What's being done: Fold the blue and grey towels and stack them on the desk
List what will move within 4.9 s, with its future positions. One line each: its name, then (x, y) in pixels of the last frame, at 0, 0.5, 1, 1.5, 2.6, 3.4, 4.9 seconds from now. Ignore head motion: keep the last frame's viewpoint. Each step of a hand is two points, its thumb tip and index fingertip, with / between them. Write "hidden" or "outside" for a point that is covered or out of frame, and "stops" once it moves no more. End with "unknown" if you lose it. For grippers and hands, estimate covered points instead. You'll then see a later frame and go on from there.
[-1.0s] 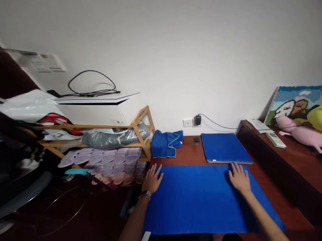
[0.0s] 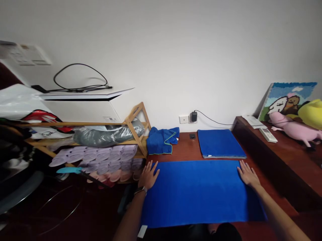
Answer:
left hand: (158, 170)/(157, 162) (158, 170)/(157, 162) (158, 170)/(157, 162) (157, 177)/(157, 168) (160, 201)/(162, 187) (159, 173)/(159, 164) outside/(237, 236)
right hand: (239, 168)/(241, 162) (174, 171)/(175, 162) (232, 168)/(234, 161) (223, 172)/(223, 163) (255, 195)/(250, 183) (181, 174)/(182, 165) (271, 206)/(267, 202)

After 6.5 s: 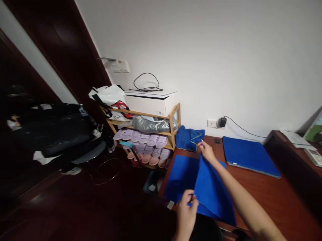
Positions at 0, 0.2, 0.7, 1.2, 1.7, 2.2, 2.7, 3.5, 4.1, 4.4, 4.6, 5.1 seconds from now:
blue towel with white tag: (204, 187) (193, 187) (192, 188) (193, 187) (237, 210) (222, 195) (211, 181) (210, 187) (208, 189) (210, 186) stops
left hand: (194, 195)/(195, 195) (169, 196)/(171, 196) (165, 197)/(165, 195) (161, 185)/(161, 185) (176, 174)/(172, 170) (195, 143)/(192, 144) (203, 187)/(204, 177) (205, 191)/(206, 180) (222, 182)/(223, 174) (213, 173)/(213, 165) (201, 166)/(199, 159) (223, 173)/(224, 166)
right hand: (200, 147)/(198, 147) (180, 155)/(178, 155) (179, 158)/(177, 157) (202, 151)/(201, 151) (279, 188)/(271, 180) (245, 154)/(242, 153) (224, 194)/(225, 184) (216, 193)/(220, 183) (224, 182)/(226, 173) (225, 175)/(226, 167) (225, 175)/(226, 167) (224, 171)/(225, 164)

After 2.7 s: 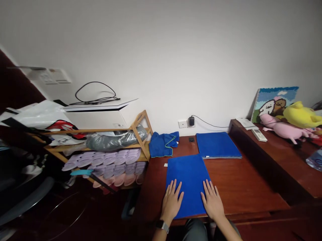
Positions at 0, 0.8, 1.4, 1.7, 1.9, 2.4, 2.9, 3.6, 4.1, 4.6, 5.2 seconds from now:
blue towel with white tag: (188, 184) (188, 190) (187, 193) (188, 190) stops
left hand: (182, 193)/(182, 182) (185, 196)/(184, 184) (199, 181)/(199, 172) (191, 174)/(190, 166) (179, 171)/(177, 164) (199, 171)/(200, 164) (169, 171)/(166, 164) (194, 170)/(194, 162) (170, 170)/(168, 163) stops
right hand: (202, 192)/(202, 181) (195, 194)/(198, 182) (202, 179)/(203, 170) (201, 173)/(202, 164) (202, 172)/(202, 164) (200, 169)/(201, 161) stops

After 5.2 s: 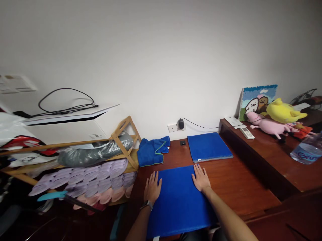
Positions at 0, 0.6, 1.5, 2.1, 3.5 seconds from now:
blue towel with white tag: (180, 199) (180, 199) (180, 199) (180, 200) (231, 228)
left hand: (160, 180)/(157, 172) (160, 180)/(158, 172) (160, 180)/(158, 172) (152, 196)/(154, 192) (176, 180)/(176, 179)
right hand: (193, 174)/(194, 165) (192, 174)/(194, 165) (193, 174)/(194, 166) (205, 192)/(201, 186) (256, 162)/(248, 160)

